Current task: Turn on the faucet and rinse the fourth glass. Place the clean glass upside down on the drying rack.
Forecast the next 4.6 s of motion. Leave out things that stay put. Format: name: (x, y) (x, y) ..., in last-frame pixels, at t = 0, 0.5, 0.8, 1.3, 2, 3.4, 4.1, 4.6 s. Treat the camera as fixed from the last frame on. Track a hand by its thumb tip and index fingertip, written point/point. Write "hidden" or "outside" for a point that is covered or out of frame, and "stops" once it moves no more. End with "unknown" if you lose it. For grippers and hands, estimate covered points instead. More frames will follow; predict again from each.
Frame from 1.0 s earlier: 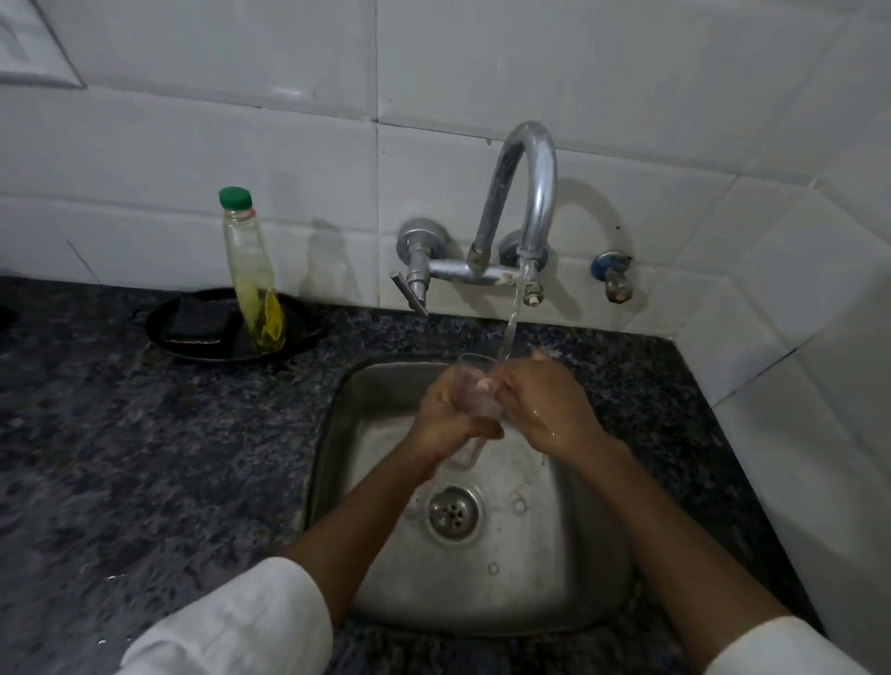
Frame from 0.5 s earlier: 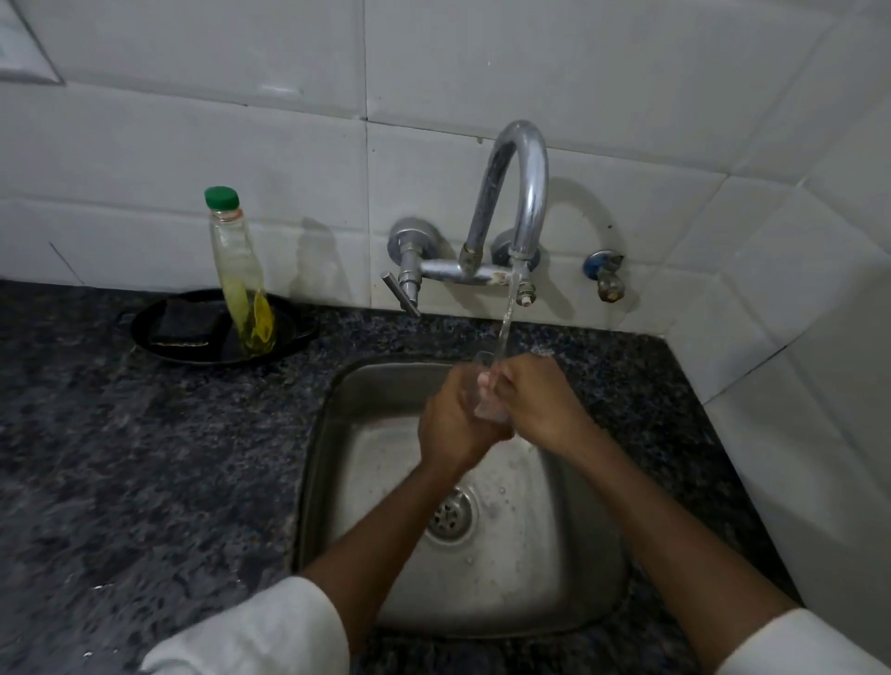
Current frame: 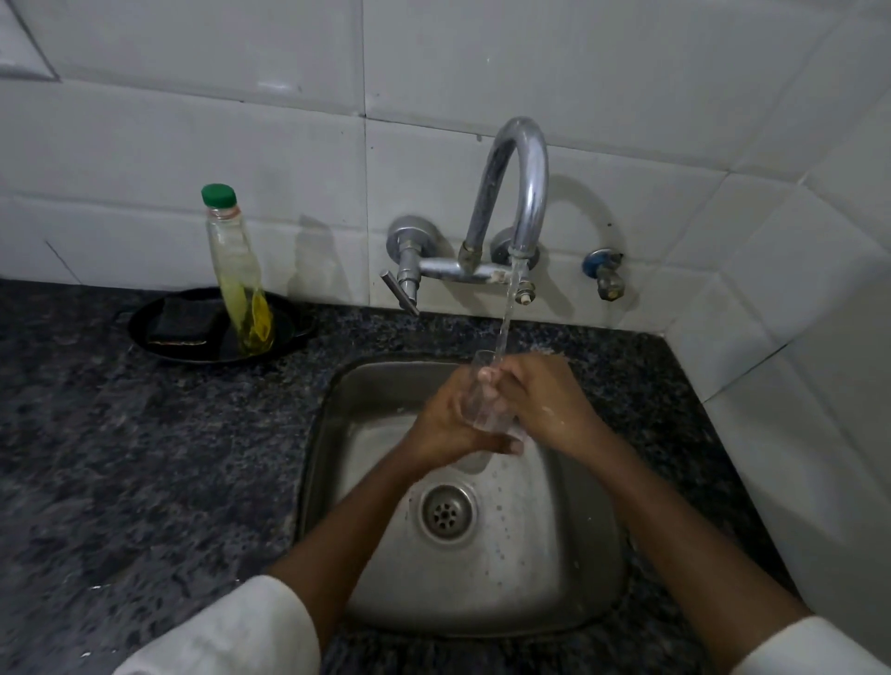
clear ribbed drinking glass: (480, 408) (478, 416) (473, 413) (487, 408) (480, 410) (364, 407) (338, 474) outside
left hand: (515, 442)/(499, 383) (506, 442)/(512, 402) (499, 444)/(505, 395) (514, 448)/(496, 405) (487, 442)/(475, 378) (387, 404)/(371, 350) (229, 468)/(238, 443) outside
right hand: (481, 364)/(482, 395) (484, 367)/(487, 396) (487, 364)/(491, 396) (491, 359)/(497, 393) (524, 393)/(520, 420) (340, 438)/(363, 375) (306, 504)/(337, 432) outside

